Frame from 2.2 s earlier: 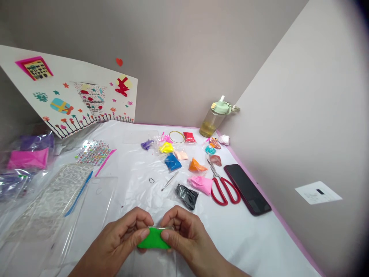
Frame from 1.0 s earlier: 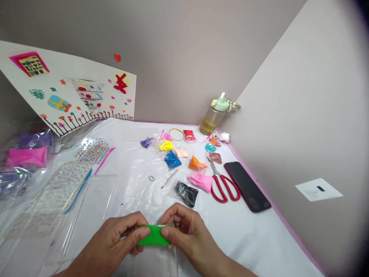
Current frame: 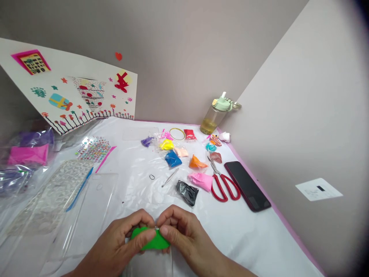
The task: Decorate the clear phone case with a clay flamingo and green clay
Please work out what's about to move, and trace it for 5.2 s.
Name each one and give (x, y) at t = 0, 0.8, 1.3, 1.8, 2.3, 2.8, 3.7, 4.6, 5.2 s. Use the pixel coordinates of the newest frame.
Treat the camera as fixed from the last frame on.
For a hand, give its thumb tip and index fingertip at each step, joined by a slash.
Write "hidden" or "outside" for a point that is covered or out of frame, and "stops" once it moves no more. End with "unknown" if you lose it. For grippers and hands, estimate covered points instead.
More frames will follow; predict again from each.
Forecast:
clear phone case with green clay and pink flamingo: (149, 257) (148, 257) (148, 257) (151, 258) (156, 260) (156, 254) (158, 253) (159, 251) (156, 255)
left hand: (158, 228)/(153, 241) (158, 230)/(152, 238) (157, 230)/(152, 238) (159, 232)/(157, 240) (158, 233)/(159, 227) (154, 228)/(156, 228) (146, 232)/(163, 222) (148, 221)/(154, 222) (149, 214)/(144, 235)
right hand: (159, 227)/(158, 231) (157, 235)/(159, 230) (159, 234)/(157, 231) (160, 224)/(162, 233) (157, 232)/(162, 232) (156, 233)/(160, 228) (157, 233)/(161, 228) (159, 226)/(164, 223) (155, 237)/(160, 230)

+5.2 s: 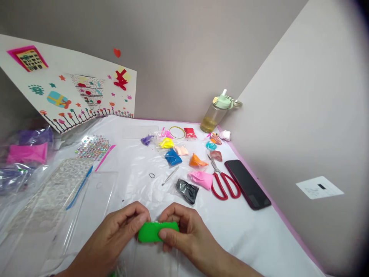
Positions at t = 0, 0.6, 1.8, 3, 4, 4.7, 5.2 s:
clear phone case with green clay and pink flamingo: (156, 253) (156, 256) (158, 246) (157, 247) (157, 247) (153, 245) (153, 248)
left hand: (149, 212)/(144, 233) (155, 218)/(151, 234) (147, 207)/(146, 231) (147, 211)/(146, 229) (150, 210)/(148, 232) (146, 206)/(150, 210) (147, 210)/(151, 212)
right hand: (155, 235)/(160, 228) (154, 238)/(158, 230) (163, 221)/(166, 216) (162, 221)/(165, 217) (162, 222)/(165, 217) (170, 211)/(168, 206) (167, 215)/(166, 215)

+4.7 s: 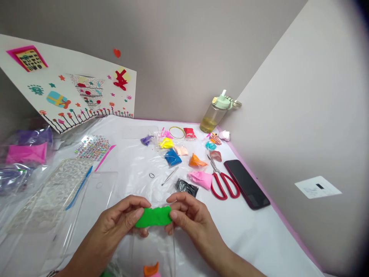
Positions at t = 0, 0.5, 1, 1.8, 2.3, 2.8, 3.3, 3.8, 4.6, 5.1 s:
clear phone case with green clay and pink flamingo: (153, 245) (153, 247) (153, 247) (158, 251) (158, 252) (156, 254) (151, 255) (150, 256) (150, 253) (147, 248)
left hand: (146, 206)/(150, 210) (147, 209)/(151, 212) (147, 209)/(151, 212) (153, 221)/(154, 215) (155, 224)/(155, 211) (156, 230)/(155, 210) (156, 230)/(155, 210) (153, 217)/(149, 227) (150, 211)/(149, 221) (142, 202)/(144, 207)
right hand: (170, 211)/(167, 206) (167, 215)/(166, 215) (167, 215)/(165, 202) (171, 208)/(164, 206) (160, 227)/(162, 207) (157, 236)/(157, 212) (158, 229)/(154, 214) (155, 233)/(155, 226) (157, 230)/(161, 220) (216, 178)/(214, 175)

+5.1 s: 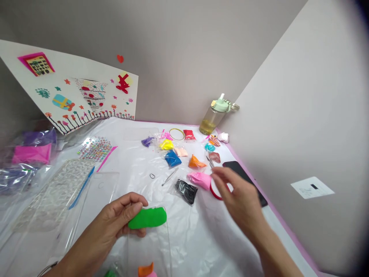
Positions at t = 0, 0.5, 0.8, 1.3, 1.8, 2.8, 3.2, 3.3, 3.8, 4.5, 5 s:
clear phone case with green clay and pink flamingo: (148, 245) (140, 222) (142, 226) (144, 228) (159, 237) (135, 195) (138, 198) (137, 195) (143, 191) (150, 192) (150, 194)
thin metal tool: (170, 178) (170, 178) (170, 178) (170, 178) (170, 178) (170, 178) (170, 178) (170, 173) (177, 165) stops
bag of black clay: (186, 192) (186, 192) (186, 192) (186, 192) (186, 192) (196, 179) (198, 182) stops
left hand: (144, 201)/(145, 206) (120, 182)/(127, 182) (124, 184)/(129, 184) (118, 192)/(125, 182) (127, 188)/(140, 196) (128, 186)/(130, 182) (127, 186)/(130, 183) (125, 186)/(129, 182) (128, 188)/(133, 182) (135, 200)/(130, 182) unknown
right hand: (214, 178)/(212, 175) (234, 177)/(245, 176) (234, 176)/(244, 174) (168, 235)/(157, 241) (186, 200)/(180, 206) (193, 198)/(184, 194) (175, 206)/(168, 207) (165, 194)/(159, 193) (165, 183)/(158, 183) (165, 182)/(163, 186) (171, 178)/(170, 184)

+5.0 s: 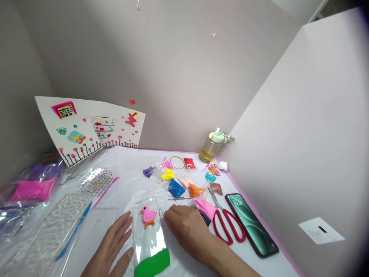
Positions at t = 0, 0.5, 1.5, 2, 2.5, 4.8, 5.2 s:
pink plastic sculpting tool: (106, 192) (106, 192) (106, 192) (106, 192) (99, 196) hidden outside
right hand: (172, 216)/(171, 224) (201, 170)/(201, 164) (177, 186)/(179, 194) (104, 190)/(107, 192) (104, 192)/(107, 193) unknown

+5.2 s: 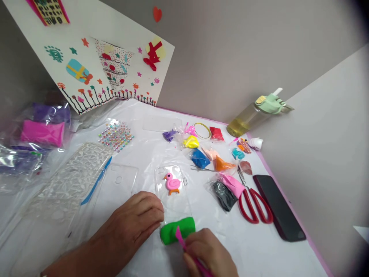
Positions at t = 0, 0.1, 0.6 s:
pink plastic sculpting tool: (193, 255) (218, 255) hidden
left hand: (158, 219)/(167, 225) (158, 220)/(166, 225) (136, 216)/(167, 195)
right hand: (191, 246)/(188, 255) (205, 239)/(198, 243) (236, 235)/(225, 226)

